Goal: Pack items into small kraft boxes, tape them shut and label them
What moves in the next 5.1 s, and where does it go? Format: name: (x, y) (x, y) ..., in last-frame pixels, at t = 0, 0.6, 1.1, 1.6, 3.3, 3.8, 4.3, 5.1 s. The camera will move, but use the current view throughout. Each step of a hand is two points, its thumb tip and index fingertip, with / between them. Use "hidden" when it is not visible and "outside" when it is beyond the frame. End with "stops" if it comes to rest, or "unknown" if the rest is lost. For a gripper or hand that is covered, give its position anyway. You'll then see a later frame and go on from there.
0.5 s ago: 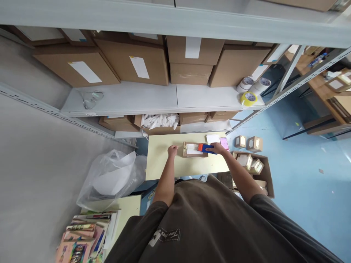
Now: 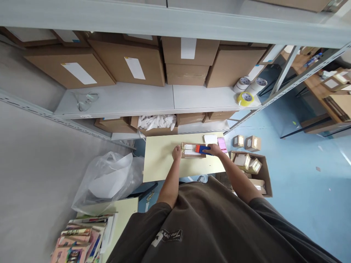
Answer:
small kraft box: (192, 151) (193, 150) (180, 150) (187, 153) (199, 153) (187, 149) (184, 151) (190, 149)
orange and blue tape dispenser: (203, 149) (222, 151) (194, 146) (194, 148) (227, 159) (202, 147) (190, 146) (200, 153)
left hand: (180, 146)/(180, 147) (182, 146)/(181, 145) (167, 145)/(166, 144) (182, 147)/(183, 147) (190, 148)/(188, 148) (173, 145)/(172, 145) (180, 141)/(179, 143) (185, 143)/(182, 144)
right hand: (202, 151)/(208, 151) (222, 152)/(228, 152) (191, 148)/(199, 147) (192, 150)/(199, 149) (224, 158)/(229, 158) (202, 149)/(208, 149) (188, 148)/(195, 144) (203, 153)/(204, 154)

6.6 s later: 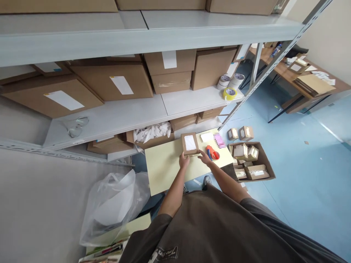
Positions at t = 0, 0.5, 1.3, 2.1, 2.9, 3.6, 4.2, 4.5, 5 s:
white shipping label: hidden hidden (203, 137) (196, 136) (188, 137) (178, 145) (181, 142) (196, 148) (202, 143)
left hand: (188, 156)/(184, 151) (201, 142)/(200, 139) (202, 138)/(203, 139) (193, 135)/(192, 139) (188, 141)/(186, 144) (183, 148)/(181, 149) (187, 146)/(183, 145) (196, 146)/(194, 145) (201, 142)/(198, 144)
right hand: (199, 157)/(198, 150) (212, 143)/(211, 136) (210, 143)/(207, 138) (207, 134)/(206, 135) (209, 129)/(207, 128) (189, 146)/(190, 148) (194, 147)/(194, 149) (199, 144)/(198, 148) (210, 142)/(209, 145)

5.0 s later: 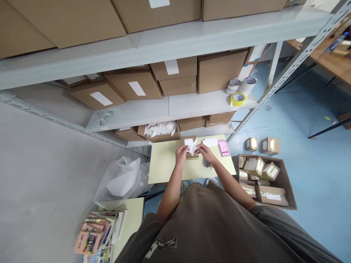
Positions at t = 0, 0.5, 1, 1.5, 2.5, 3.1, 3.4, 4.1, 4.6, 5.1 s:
small kraft box: (190, 147) (190, 147) (190, 147) (190, 147) (190, 147) (190, 147) (190, 147) (180, 146) (190, 143) (239, 156)
white shipping label: (191, 147) (181, 138) (153, 149) (147, 154) (192, 148) (192, 149) (192, 149) (178, 146) (189, 143) (252, 157)
white label backing paper: (195, 148) (209, 144) (167, 134) (162, 129) hidden hidden hidden hidden hidden hidden
left hand: (189, 146)/(189, 147) (174, 141)/(176, 142) (147, 150)/(151, 151) (145, 152)/(148, 152) (189, 151)/(189, 154) (190, 152)/(187, 154) (191, 153)/(192, 146) (177, 150)/(172, 143) (185, 148)/(181, 138) (243, 160)/(243, 152)
right hand: (197, 148)/(197, 150) (212, 145)/(213, 147) (167, 136)/(172, 138) (161, 133)/(163, 135) unknown

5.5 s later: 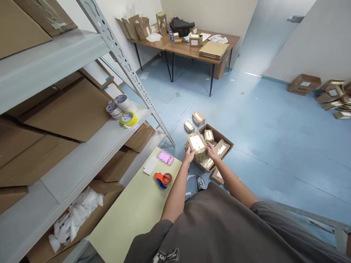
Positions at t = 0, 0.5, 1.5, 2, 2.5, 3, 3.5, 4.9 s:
orange and blue tape dispenser: (163, 180) (163, 180) (163, 180) (164, 182) (167, 176) (149, 188) (125, 207) (86, 177)
right hand: (207, 146)/(206, 142) (191, 137)/(191, 134) (135, 196)/(130, 187) (162, 184)/(163, 179) (168, 184)/(167, 178) (148, 197)/(152, 189) (120, 221)/(127, 207) (92, 178)/(84, 176)

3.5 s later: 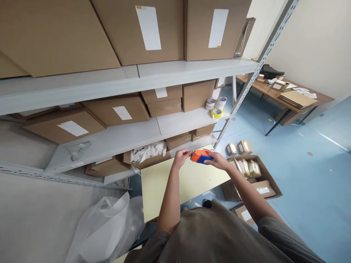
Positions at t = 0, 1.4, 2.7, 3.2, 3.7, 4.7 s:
orange and blue tape dispenser: (202, 157) (182, 127) (190, 120) stops
left hand: (193, 151)/(193, 152) (187, 141)/(174, 136) (176, 188)/(171, 182) (156, 243)/(147, 236) outside outside
right hand: (204, 161)/(204, 158) (189, 129)/(185, 125) (186, 166)/(181, 164) (161, 210)/(154, 206) outside outside

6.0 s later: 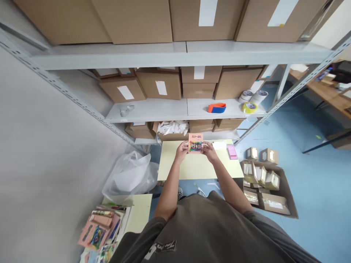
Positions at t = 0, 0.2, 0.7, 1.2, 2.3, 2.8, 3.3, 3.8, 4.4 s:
small pink book: (196, 143) (195, 140) (195, 139) (197, 131) (191, 154) (178, 150) (172, 148) (164, 146) (164, 146)
left hand: (190, 147)/(187, 141) (193, 144)/(191, 138) (189, 142)/(188, 135) (199, 140)/(196, 133) (185, 156)/(184, 155) (175, 151)/(175, 151) unknown
right hand: (202, 148)/(203, 143) (197, 146)/(198, 141) (199, 142)/(201, 137) (198, 143)/(196, 138) (195, 155)/(197, 155) (181, 150)/(181, 151) (170, 148)/(172, 148) (200, 144)/(200, 141) (222, 113)/(220, 109)

